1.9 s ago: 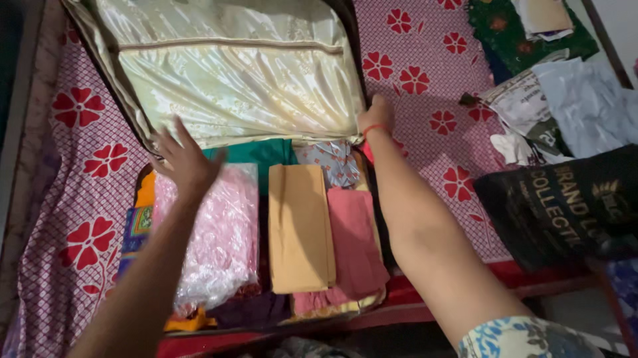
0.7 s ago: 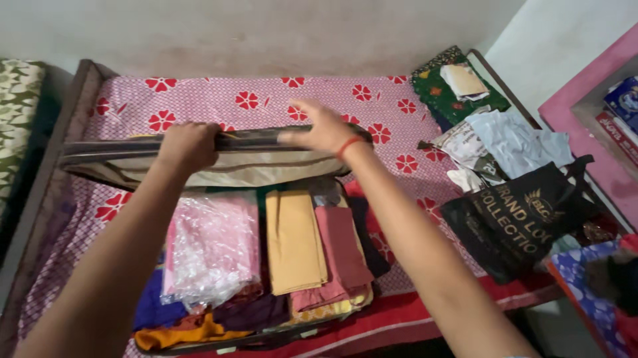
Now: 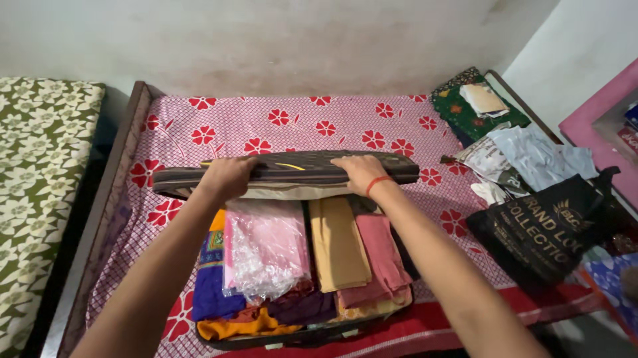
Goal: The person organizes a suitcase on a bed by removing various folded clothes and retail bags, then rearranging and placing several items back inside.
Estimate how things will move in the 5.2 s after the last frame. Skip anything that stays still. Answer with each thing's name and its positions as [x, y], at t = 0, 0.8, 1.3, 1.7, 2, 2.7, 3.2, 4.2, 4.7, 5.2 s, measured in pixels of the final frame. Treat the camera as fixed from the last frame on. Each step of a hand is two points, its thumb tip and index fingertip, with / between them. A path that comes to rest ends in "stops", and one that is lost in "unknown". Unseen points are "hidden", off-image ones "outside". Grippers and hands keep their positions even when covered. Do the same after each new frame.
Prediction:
brown checkered suitcase: [294, 209] [300, 202] [293, 204] [292, 206] [291, 206] [291, 204] [292, 204] [297, 204] [296, 197] [301, 194]
left hand: [244, 172]/[254, 163] [247, 170]/[255, 168] [248, 164]/[255, 161] [249, 165]/[257, 160] [247, 167]/[253, 162] [248, 169]/[251, 163] [251, 167]/[251, 163] [251, 156]/[251, 132] [248, 150]/[255, 149] [249, 149]/[256, 149]
right hand: [350, 178]/[334, 159] [359, 161]/[342, 159] [356, 156]/[340, 155] [356, 156]/[341, 155] [354, 156]/[340, 152] [358, 162]/[345, 151] [359, 159]/[345, 149] [358, 145]/[343, 142] [371, 133]/[372, 120] [387, 161]/[390, 154]

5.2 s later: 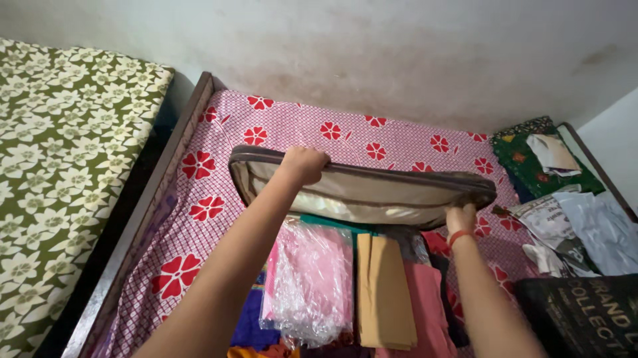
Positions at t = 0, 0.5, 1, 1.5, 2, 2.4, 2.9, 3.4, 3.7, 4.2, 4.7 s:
brown checkered suitcase: [357, 224] [351, 218] [352, 218] [350, 219] [348, 218] [344, 223] [340, 224] [345, 223] stops
right hand: [451, 205]/[454, 198] [368, 204]/[378, 183] [257, 200]/[257, 186] [247, 195]/[249, 188] [244, 198]/[245, 195] [268, 192]/[271, 191] [368, 207]/[369, 210] [455, 217]/[460, 217] [447, 213]/[450, 210] [380, 248]/[378, 229] [371, 258]/[380, 244]

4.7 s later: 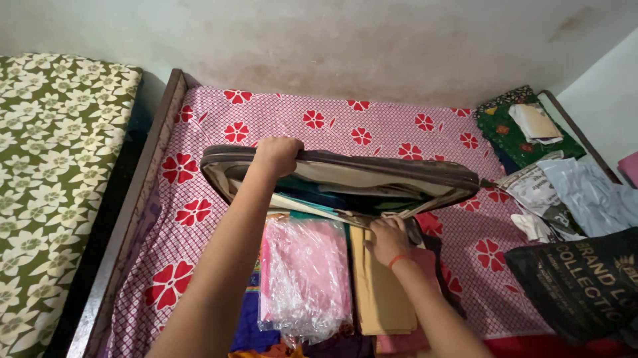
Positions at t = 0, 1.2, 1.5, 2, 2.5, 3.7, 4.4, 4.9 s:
stack of folded retail bags (white, orange, green): hidden [360, 196] [360, 196] hidden hidden [354, 193] [353, 191] [340, 189]
right hand: [365, 242]/[372, 227] [373, 213]/[373, 212] [372, 213]/[372, 203] [370, 217]/[369, 192] [370, 217]/[372, 177] [370, 212]/[367, 203] [368, 206]/[364, 198] [345, 176]/[342, 167]

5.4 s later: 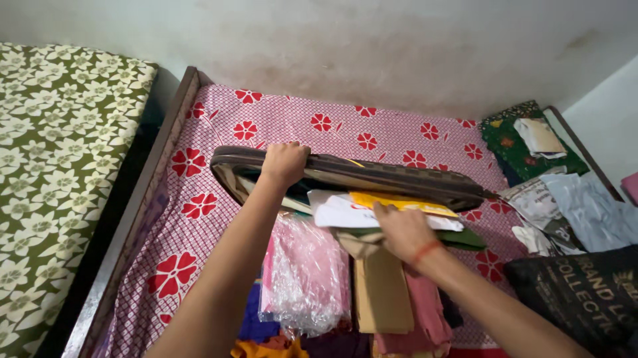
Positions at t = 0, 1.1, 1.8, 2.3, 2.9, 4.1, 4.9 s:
stack of folded retail bags (white, orange, green): [384, 219] [365, 288] stops
yellow bag with red print: hidden [387, 202] [390, 204] [381, 237] [367, 243] [379, 269] [363, 273]
right hand: [386, 233]/[380, 204] [363, 314]/[360, 275] [400, 204]/[403, 201] [395, 274]/[395, 267] [372, 195]/[376, 187] [393, 270]/[410, 241] [357, 195]/[359, 187]

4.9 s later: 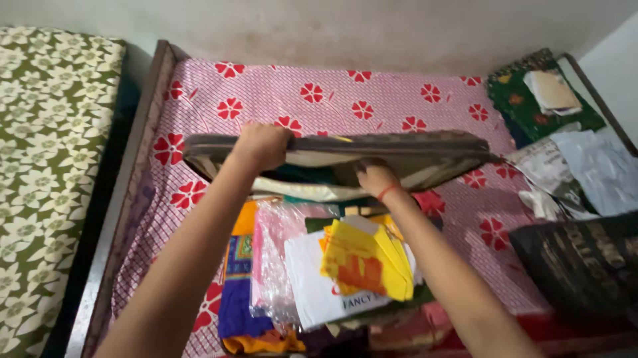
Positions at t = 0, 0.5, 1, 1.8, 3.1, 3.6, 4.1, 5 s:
brown checkered suitcase: [334, 199] [346, 180] [347, 171] [345, 176] [344, 180] [340, 185] [336, 196] [332, 201]
folded teal clothes: [304, 175] [289, 165] [281, 179] [289, 174] [307, 182] [331, 197] [360, 258] [423, 267]
left hand: [280, 148]/[284, 146] [292, 139]/[294, 137] [292, 140]/[295, 137] [292, 139]/[294, 136] [292, 146]/[294, 142] [287, 163]/[290, 157] [285, 152]/[291, 148] [283, 150]/[291, 146]
right hand: [352, 173]/[354, 164] [299, 155]/[291, 150] [282, 200]/[288, 184] [290, 187]/[293, 167] [307, 191]/[293, 166] [380, 205]/[354, 175] [405, 290]/[374, 256] [501, 301]/[499, 239]

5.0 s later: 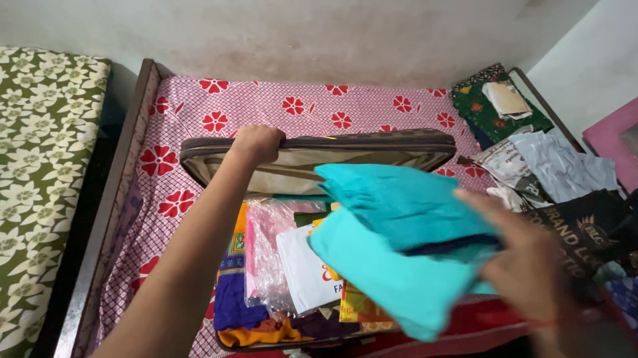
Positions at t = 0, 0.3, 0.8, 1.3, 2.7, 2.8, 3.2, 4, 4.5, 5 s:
brown checkered suitcase: [319, 194] [321, 191] [320, 193] [322, 174] [326, 175] [325, 179] [320, 187] [321, 194] stops
folded teal clothes: [404, 239] [335, 257] stops
left hand: [272, 147]/[279, 144] [272, 148]/[278, 145] [272, 150]/[277, 147] [275, 152]/[276, 148] [279, 155]/[277, 149] [276, 156]/[276, 150] [270, 161]/[274, 154] [285, 179]/[277, 172] [303, 196]/[281, 171] [302, 200]/[285, 174]
right hand: [469, 255]/[462, 200] [358, 292]/[340, 247] [344, 174]/[347, 164] [325, 168]/[328, 163] [305, 200]/[306, 199] [312, 197]/[314, 197] [339, 201]/[343, 201] [345, 218]/[349, 203] [345, 219]/[351, 206] [343, 214]/[352, 199]

